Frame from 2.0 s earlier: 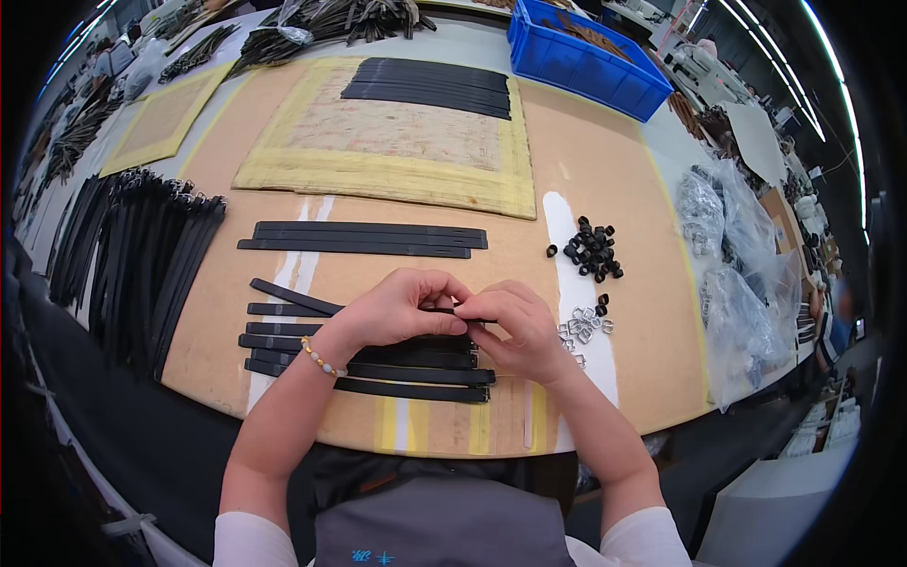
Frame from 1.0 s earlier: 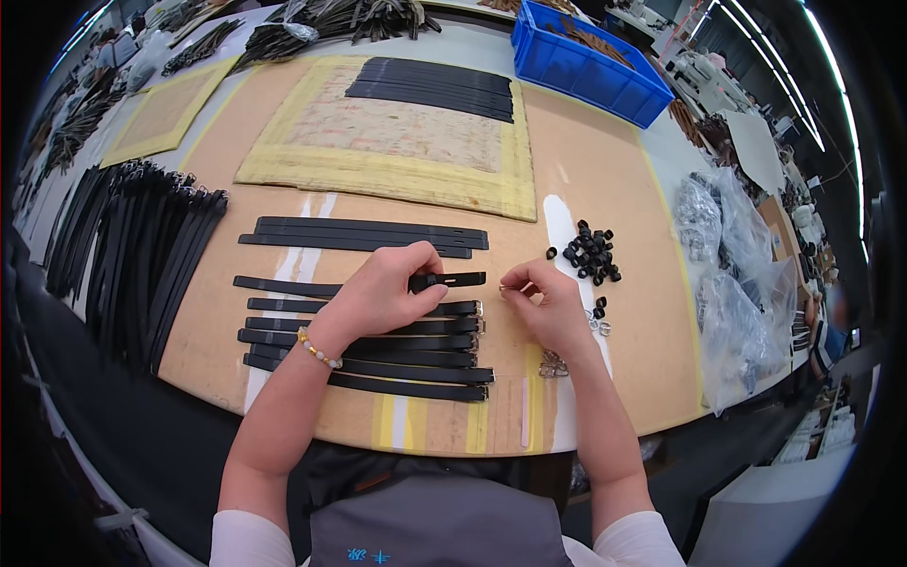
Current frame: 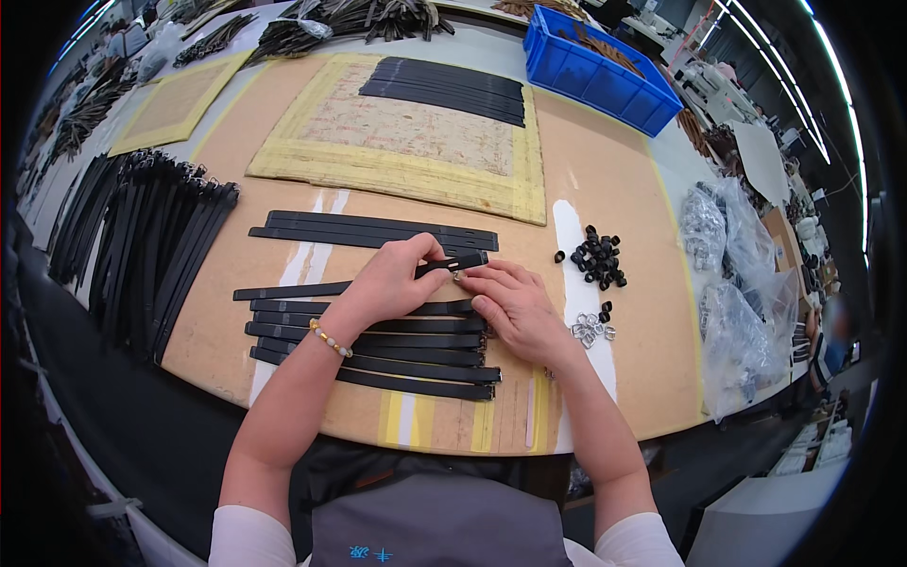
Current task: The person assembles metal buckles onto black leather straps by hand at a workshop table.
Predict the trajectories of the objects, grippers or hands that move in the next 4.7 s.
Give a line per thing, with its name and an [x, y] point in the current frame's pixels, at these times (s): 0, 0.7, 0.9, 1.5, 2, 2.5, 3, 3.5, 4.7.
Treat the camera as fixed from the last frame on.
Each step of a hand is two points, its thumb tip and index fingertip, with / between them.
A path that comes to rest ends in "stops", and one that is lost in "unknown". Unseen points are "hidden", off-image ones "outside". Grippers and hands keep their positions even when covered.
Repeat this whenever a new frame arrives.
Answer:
black leather strap: [344, 288] [347, 287] [349, 286] [346, 286] [351, 292] [354, 291] [365, 293] [368, 298] [369, 303]
silver metal buckle: [458, 276] [531, 292] [523, 293] [531, 293] [538, 293] [527, 298] [513, 286] [500, 289] [483, 304]
left hand: [444, 274]/[432, 259] [450, 280]/[441, 265] [450, 282]/[441, 267] [451, 279]/[440, 263] [452, 295]/[444, 279] [458, 296]/[449, 282] [472, 306]/[462, 288] [474, 300]/[463, 287] [470, 317]/[466, 300]
right hand: [478, 302]/[469, 280] [551, 286]/[550, 275] [533, 296]/[540, 293] [516, 306]/[509, 296] [559, 288]/[553, 275] [530, 304]/[533, 294] [526, 272]/[530, 268] [513, 280]/[520, 274] [490, 310]/[492, 299]

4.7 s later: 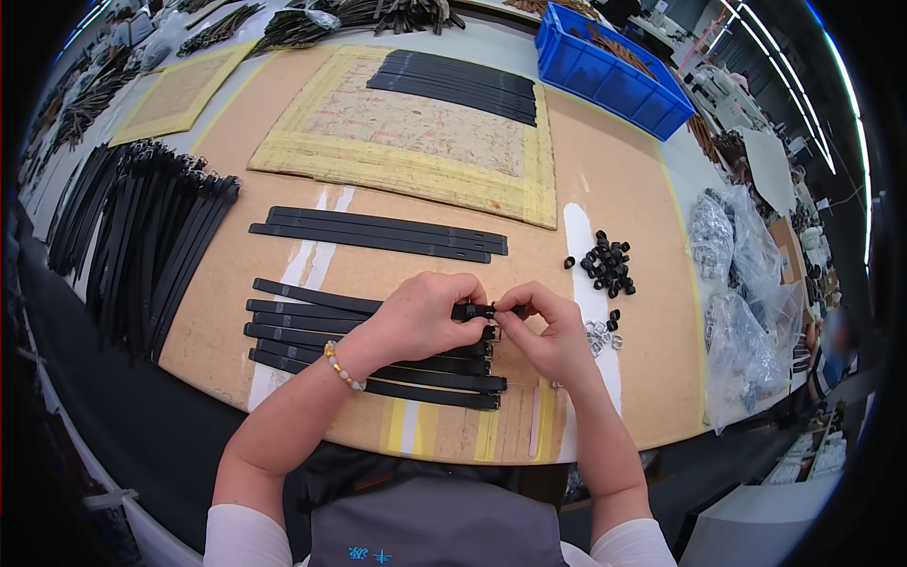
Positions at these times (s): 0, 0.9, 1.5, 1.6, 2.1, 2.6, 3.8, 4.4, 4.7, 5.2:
black leather strap: [374, 306] [372, 291] [393, 306] [394, 307] [384, 309] [382, 309] [361, 291] [338, 303] stops
black leather strap: [368, 241] [368, 241] [368, 241] [368, 241] [368, 241] [368, 241] [368, 241] [359, 279] [351, 280] [361, 283]
silver metal buckle: [492, 310] [507, 301] [517, 329] [517, 328] [521, 325] [518, 325] [501, 285] [504, 306] stops
black keeper loop: [570, 262] [570, 262] [570, 262] [570, 262] [570, 262] [570, 262] [570, 262] [541, 271] [526, 276] [505, 289]
left hand: [478, 324]/[474, 306] [481, 315]/[478, 291] [488, 344]/[497, 322] [489, 341]/[492, 316] [482, 338]/[483, 315] [484, 340]/[482, 318] [452, 288]/[457, 282] [442, 293]/[440, 278] [455, 284]/[448, 272] [465, 296]/[466, 276]
right hand: [499, 317]/[501, 306] [559, 288]/[534, 281] [492, 333]/[486, 323] [492, 332]/[489, 325] [496, 326]/[496, 326] [495, 326]/[494, 327] [560, 266]/[561, 261] [535, 286]/[536, 279] [524, 274]/[518, 266] [509, 284]/[504, 272]

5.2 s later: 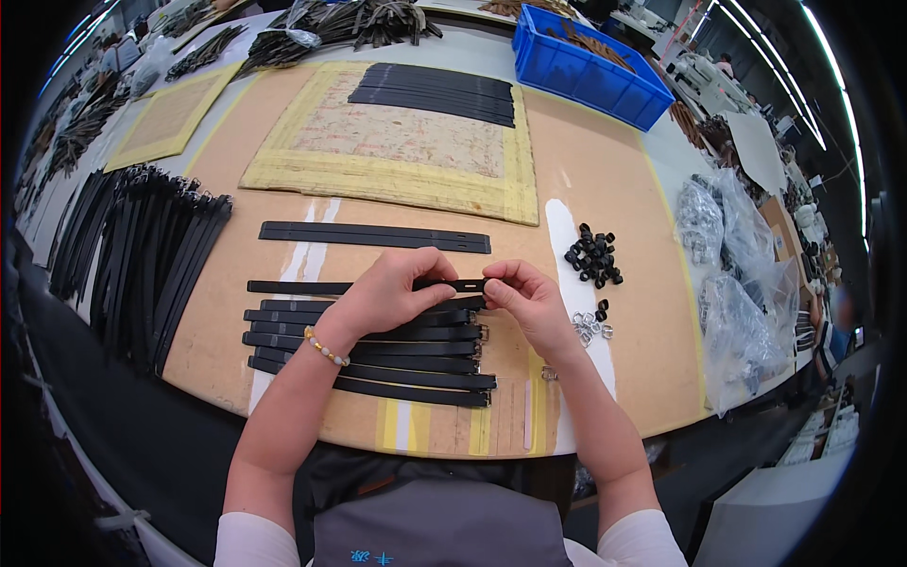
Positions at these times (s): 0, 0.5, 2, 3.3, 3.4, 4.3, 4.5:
black leather strap: [347, 288] [359, 289] [338, 282] [352, 287] [352, 288] [364, 301] [365, 302]
silver metal buckle: hidden hidden hidden [509, 276] [507, 278] [480, 301] [480, 302]
left hand: [450, 295]/[449, 276] [467, 312]/[469, 283] [446, 282]/[439, 264] [461, 297]/[456, 280] [460, 297]/[456, 280] [469, 316]/[465, 295] [471, 321]/[470, 297]
right hand: [492, 280]/[487, 269] [507, 272]/[501, 261] [498, 282]/[496, 272] [515, 276]/[512, 279] [515, 275]/[513, 279] [481, 312]/[485, 297] [482, 312]/[485, 294]

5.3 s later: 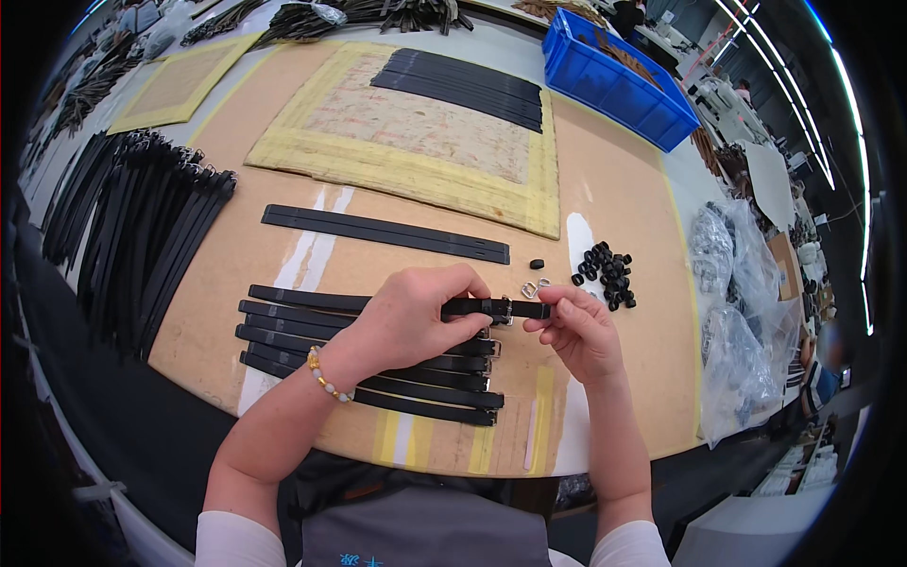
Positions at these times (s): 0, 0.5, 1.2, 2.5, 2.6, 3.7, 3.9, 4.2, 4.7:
black leather strap: [364, 303] [386, 309] [390, 309] [377, 307] [371, 304] [342, 314] stops
black leather strap: [385, 235] [385, 235] [385, 235] [385, 235] [385, 235] [377, 254] [377, 255] [370, 255] [346, 261]
black leather strap: [387, 225] [387, 225] [387, 225] [387, 225] [387, 225] [405, 258] [424, 263] stops
silver metal buckle: [506, 309] [507, 339] [515, 335] [518, 313] [518, 313] [520, 326] stops
black keeper loop: [537, 264] [537, 264] [537, 264] [537, 264] [537, 264] hidden hidden hidden [500, 274]
left hand: [480, 323]/[476, 299] [483, 348]/[486, 330] [477, 347]/[479, 325] [464, 321]/[482, 304] [461, 311]/[475, 295] [448, 292]/[446, 276] [449, 293]/[446, 279] [441, 288]/[442, 273] [457, 283]/[459, 265]
right hand: [564, 302]/[542, 289] [493, 351]/[485, 331] [498, 335]/[496, 342] [503, 316]/[501, 308] [515, 300]/[513, 290] [523, 274]/[517, 264] [497, 293]/[488, 282] [503, 284]/[494, 271] [508, 279]/[494, 255]

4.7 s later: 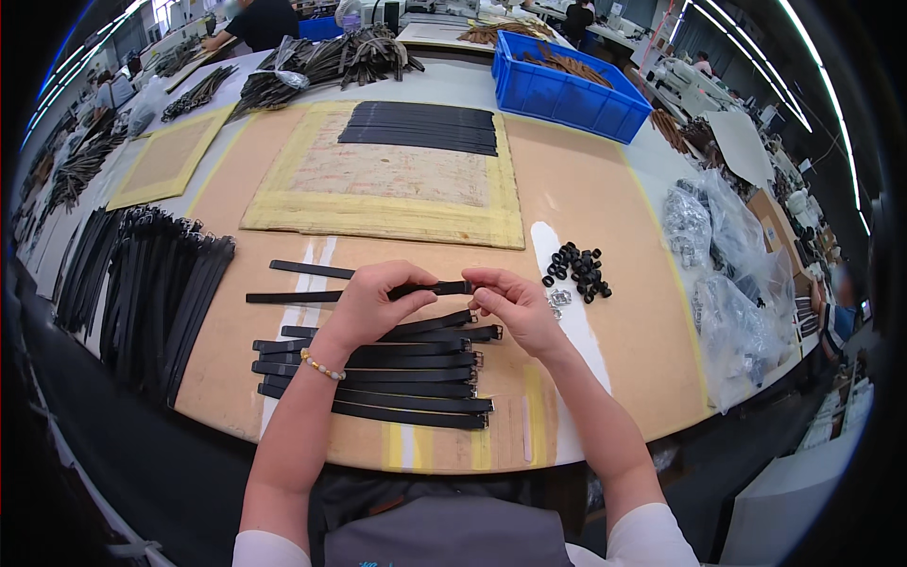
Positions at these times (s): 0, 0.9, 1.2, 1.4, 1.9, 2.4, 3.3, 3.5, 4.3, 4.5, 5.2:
black leather strap: [337, 296] [352, 312] [344, 316] [348, 314] [349, 315] [352, 318] [364, 315] [353, 317] [371, 329] [369, 327] [363, 330]
silver metal buckle: hidden hidden hidden [521, 301] [495, 303] [471, 329] [473, 313] [473, 314] [490, 337] [491, 334] hidden
left hand: [434, 302]/[433, 287] [450, 319]/[449, 298] [434, 306]/[427, 294] [438, 310]/[432, 296] [453, 317]/[451, 297] [456, 334]/[457, 314] [460, 338]/[456, 319] [455, 331]/[452, 309] [468, 355]/[473, 335] [463, 350]/[465, 327] [460, 349]/[457, 328]
right hand: [479, 292]/[465, 273] [552, 267]/[552, 264] [535, 295]/[537, 283] [525, 306]/[530, 298] [502, 300]/[497, 299] [481, 320]/[472, 317] [467, 322]/[470, 307] [499, 298]/[489, 294] [468, 344]/[469, 347] [467, 338]/[471, 346] [469, 334]/[477, 345]

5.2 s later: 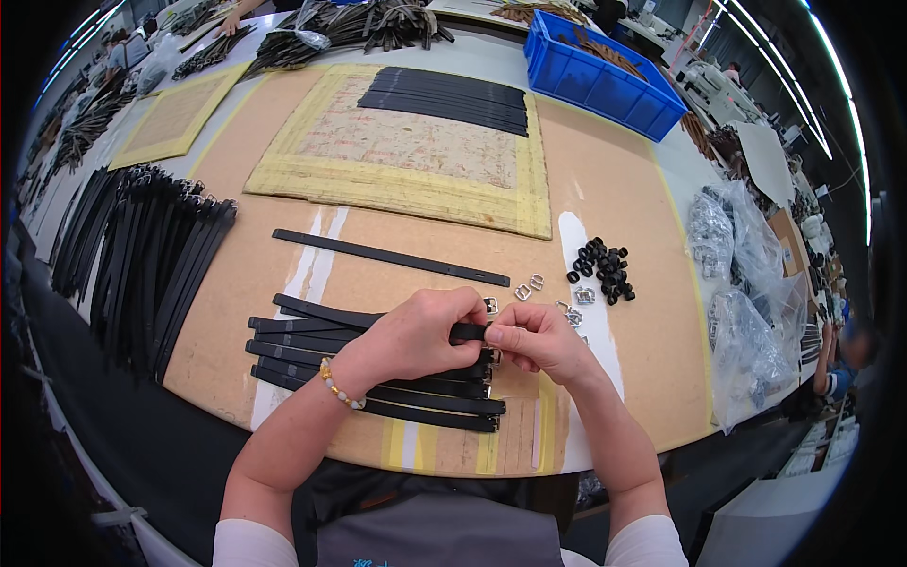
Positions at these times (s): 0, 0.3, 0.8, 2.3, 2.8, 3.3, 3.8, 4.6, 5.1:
black leather strap: [371, 320] [369, 321] [378, 317] [349, 289] [359, 292] [354, 294] [352, 292] [354, 296] [360, 297]
silver metal buckle: hidden hidden hidden hidden hidden [535, 289] [530, 292] [522, 297] [512, 335]
black keeper loop: hidden hidden hidden [521, 280] [491, 298] hidden hidden hidden hidden
left hand: [475, 344]/[474, 321] [475, 343]/[476, 321] [465, 343]/[490, 320] [454, 293]/[455, 274] [466, 311]/[469, 290] [471, 313]/[479, 283] [463, 303]/[463, 284] [461, 310]/[462, 289] [462, 332]/[467, 311]
right hand: [487, 330]/[493, 342] [485, 332]/[491, 341] [472, 337]/[476, 337] [534, 278]/[529, 269] [505, 298]/[512, 283] [557, 278]/[556, 269] [538, 290]/[539, 283] [524, 307]/[527, 302] [516, 337]/[515, 332]

